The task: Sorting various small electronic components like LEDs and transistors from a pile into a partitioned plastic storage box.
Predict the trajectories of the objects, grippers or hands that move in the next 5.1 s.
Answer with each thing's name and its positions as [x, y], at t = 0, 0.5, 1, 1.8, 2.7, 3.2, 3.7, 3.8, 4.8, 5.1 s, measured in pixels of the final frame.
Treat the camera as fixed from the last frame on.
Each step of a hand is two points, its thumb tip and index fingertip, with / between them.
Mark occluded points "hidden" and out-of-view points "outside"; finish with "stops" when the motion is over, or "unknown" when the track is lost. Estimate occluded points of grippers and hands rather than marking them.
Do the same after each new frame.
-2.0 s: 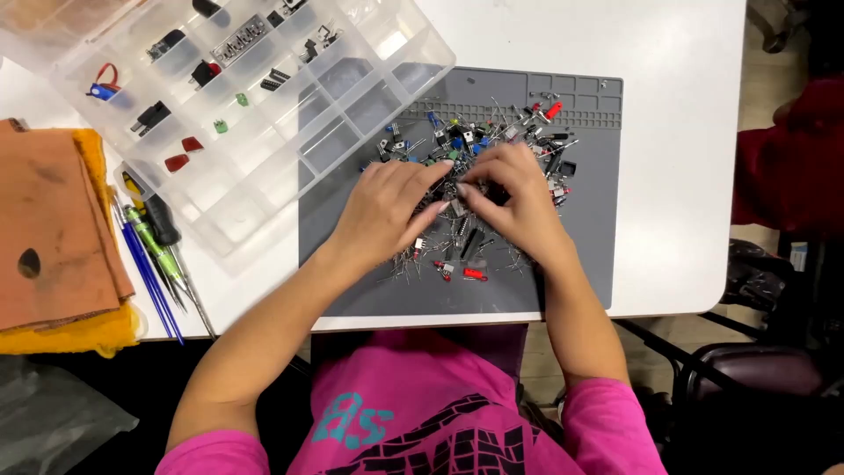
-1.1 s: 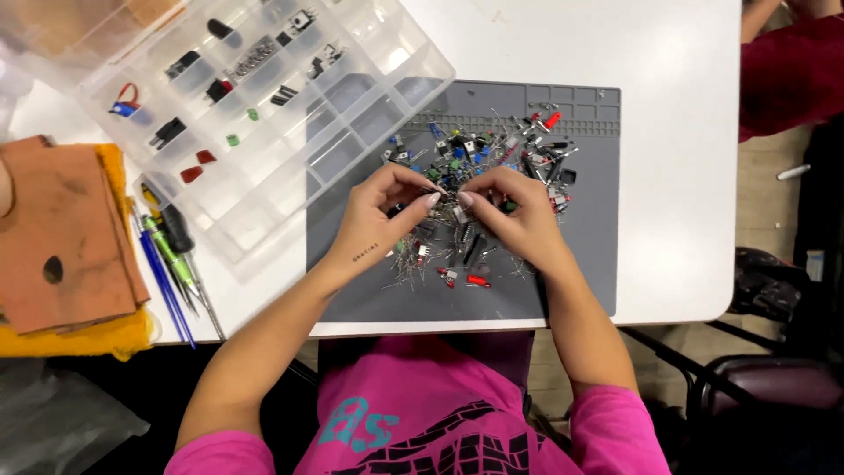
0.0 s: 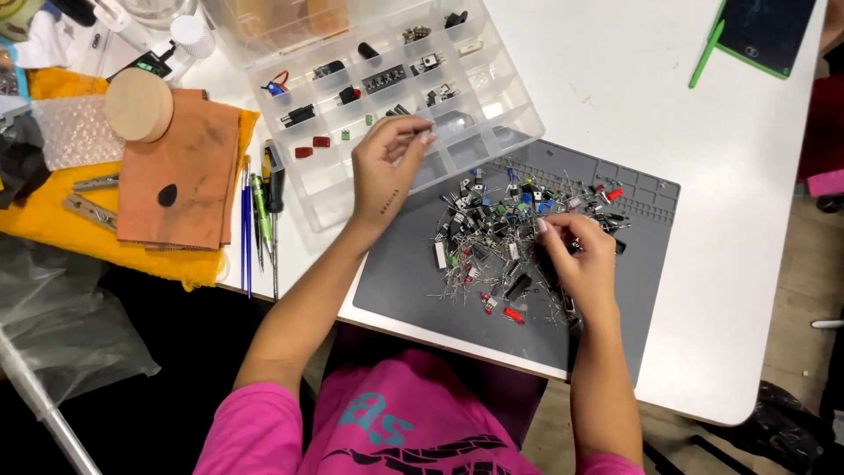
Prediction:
left hand: [422, 135]/[430, 122] [410, 67]/[433, 58] [515, 182]/[526, 178] [526, 223]/[527, 220] [529, 231]/[533, 226] [529, 239]/[537, 223] [530, 236]/[524, 231] stops
right hand: [540, 222]/[539, 226] [574, 214]/[569, 223] [591, 213]/[598, 208] [549, 258]/[561, 242] [548, 263]/[546, 249] [539, 241]/[544, 227] [538, 235]/[543, 219] [541, 232]/[547, 217] [581, 245]/[590, 224] [565, 249]/[572, 233]

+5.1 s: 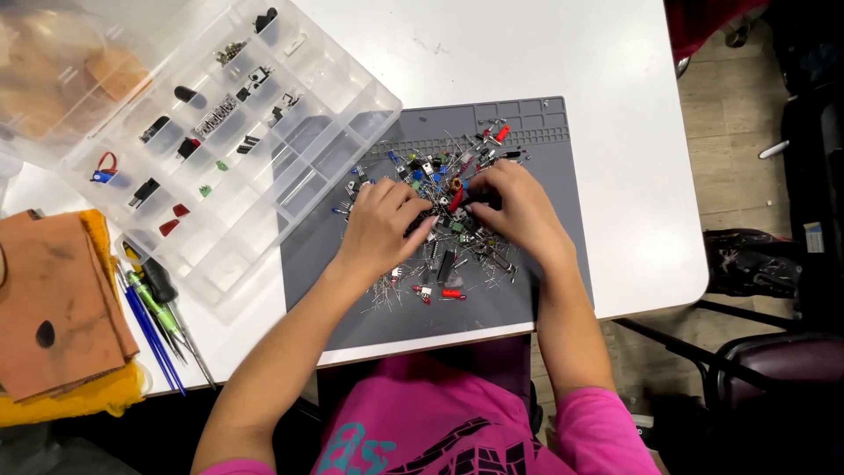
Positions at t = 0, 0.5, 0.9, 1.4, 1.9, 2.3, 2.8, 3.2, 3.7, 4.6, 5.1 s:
black pin header strip: [470, 191] [446, 199] [438, 203] [371, 159] [128, 181] hidden hidden hidden hidden hidden hidden
copper wire ring inductor: [456, 183] [456, 183] [456, 183] [456, 183] [456, 183] [456, 183] [456, 183] [456, 183] [456, 183] [432, 211] [418, 227]
left hand: [430, 216]/[426, 210] [450, 229]/[439, 197] [436, 213]/[431, 200] [363, 166]/[359, 154] [137, 201]/[124, 195] [133, 197]/[134, 180] [443, 239]/[439, 212] [414, 218]/[425, 216] [422, 219]/[429, 217] [434, 233]/[435, 209] [424, 223]/[427, 215]
right hand: [474, 209]/[473, 190] [454, 205]/[448, 185] [444, 202]/[437, 190] [451, 199]/[449, 193] [454, 197]/[453, 194] [470, 179]/[468, 176] [475, 186]/[471, 175] [469, 210]/[456, 190] [477, 194]/[481, 185] [428, 220]/[418, 203] [422, 242]/[416, 214]

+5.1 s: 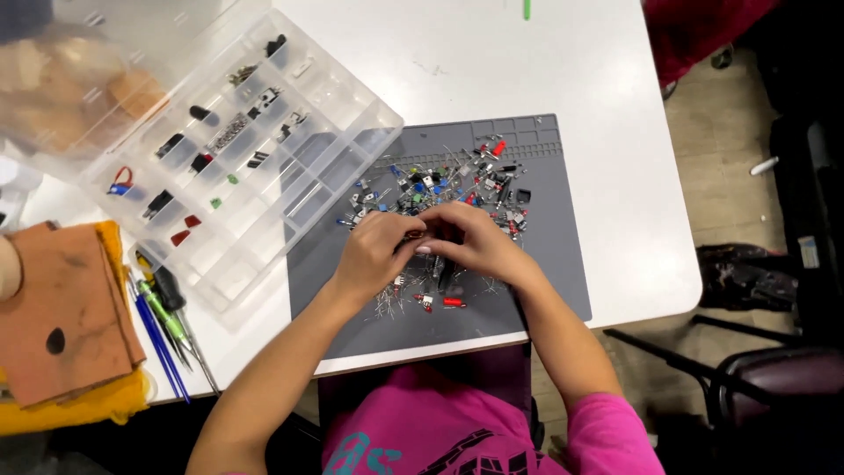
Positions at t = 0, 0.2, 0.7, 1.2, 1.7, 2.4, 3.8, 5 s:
copper wire ring inductor: [417, 236] [404, 228] [412, 227] [404, 214] [403, 216] [408, 216] [367, 197] hidden
left hand: [423, 232]/[425, 224] [420, 229]/[413, 223] [427, 235]/[416, 222] [413, 224]/[409, 203] [409, 220]/[410, 202] [412, 219]/[412, 204] [370, 199]/[359, 185] [159, 207]/[178, 170]
right hand: [421, 250]/[414, 223] [431, 236]/[424, 231] [436, 215]/[428, 224] [434, 214]/[426, 207] [434, 215]/[424, 210] [433, 214]/[422, 209] [444, 210]/[440, 208] [457, 198]/[454, 194]

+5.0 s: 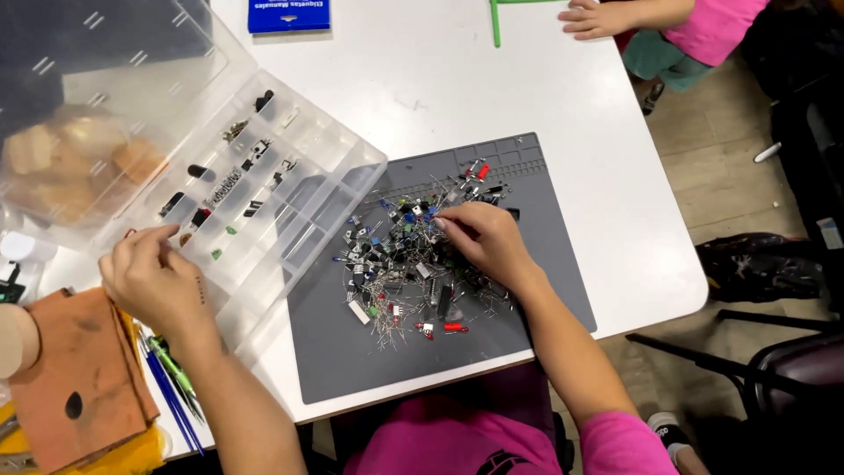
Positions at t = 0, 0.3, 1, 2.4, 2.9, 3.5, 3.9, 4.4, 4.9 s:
long black pin header strip: hidden hidden hidden hidden hidden [408, 253] [329, 257] [236, 262] [151, 267]
left hand: [159, 263]/[174, 226] [205, 230]/[213, 213] [401, 260]/[405, 239] [413, 263]/[418, 258] [413, 259]/[417, 247] [400, 255]/[404, 250] [130, 241]/[118, 233] [134, 264]/[136, 255] [391, 260]/[393, 249]
right hand: [440, 223]/[437, 219] [447, 213]/[440, 213] [441, 228]/[438, 221] [491, 222]/[484, 206] [457, 239]/[454, 237] [424, 254]/[431, 244] [433, 232]/[431, 225] stops

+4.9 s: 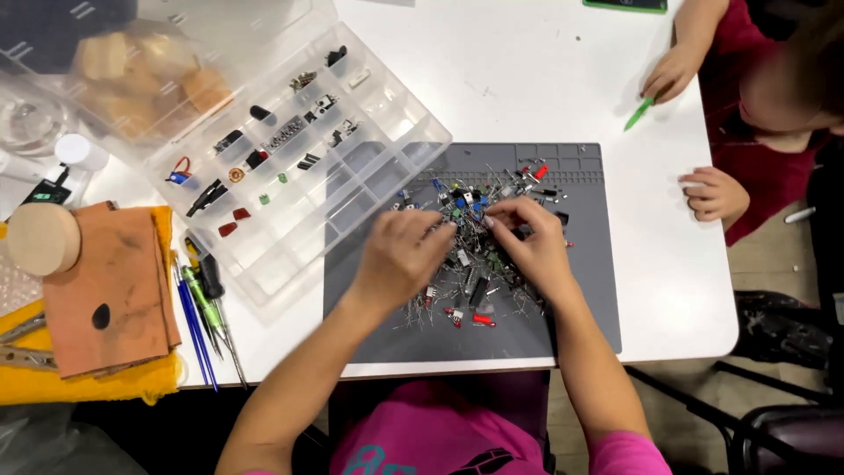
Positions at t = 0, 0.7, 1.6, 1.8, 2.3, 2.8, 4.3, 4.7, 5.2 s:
left hand: [446, 237]/[452, 227] [447, 252]/[457, 244] [439, 237]/[451, 238] [443, 235]/[454, 226] [451, 265]/[452, 241] [454, 259]/[453, 239] [439, 260]/[446, 261] [466, 252]/[460, 223] [487, 300]/[492, 248]
right hand: [485, 221]/[486, 212] [509, 205]/[507, 200] [481, 237]/[471, 229] [485, 234]/[477, 226] [469, 266]/[465, 244] [465, 258]/[470, 241] [400, 87]/[383, 86] [505, 241]/[499, 230] [494, 288]/[503, 248]

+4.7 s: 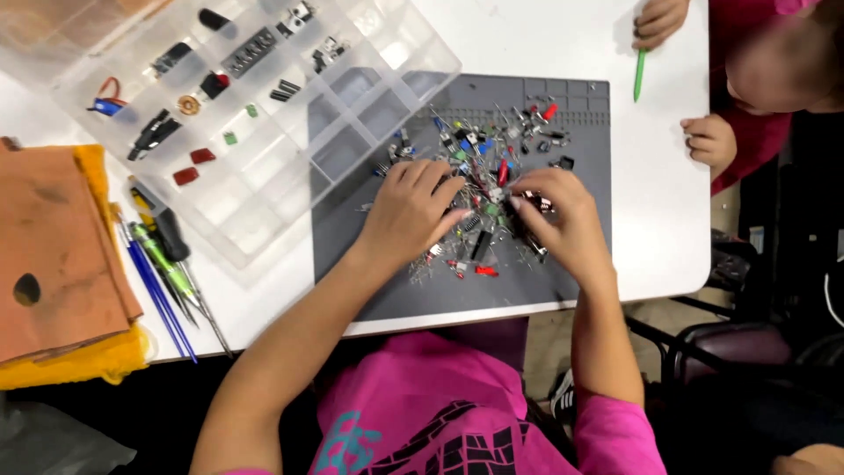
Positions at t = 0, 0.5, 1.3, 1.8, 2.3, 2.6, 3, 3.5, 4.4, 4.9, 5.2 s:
long black IC chip: [481, 244] hidden hidden hidden [276, 60] [245, 58] stops
tiny component with wire legs: hidden hidden hidden hidden hidden hidden hidden hidden [478, 220] [406, 144] [279, 76]
left hand: [466, 211]/[461, 178] [490, 263]/[496, 207] [461, 249]/[468, 227] [321, 89]/[326, 56] [282, 76]/[272, 49] [418, 173]/[425, 146] [465, 221]/[466, 195] [458, 220]/[454, 212] [475, 225]/[471, 214] [400, 160]/[410, 154] [256, 112]/[275, 83]
right hand: [513, 200]/[508, 188] [496, 249]/[508, 207] [523, 248]/[523, 241] [525, 249]/[522, 240] [528, 246]/[525, 238] [520, 245]/[526, 237] [501, 254]/[517, 227] [501, 227]/[508, 208] [502, 230]/[504, 200] [531, 234]/[531, 220] [556, 237]/[553, 224]

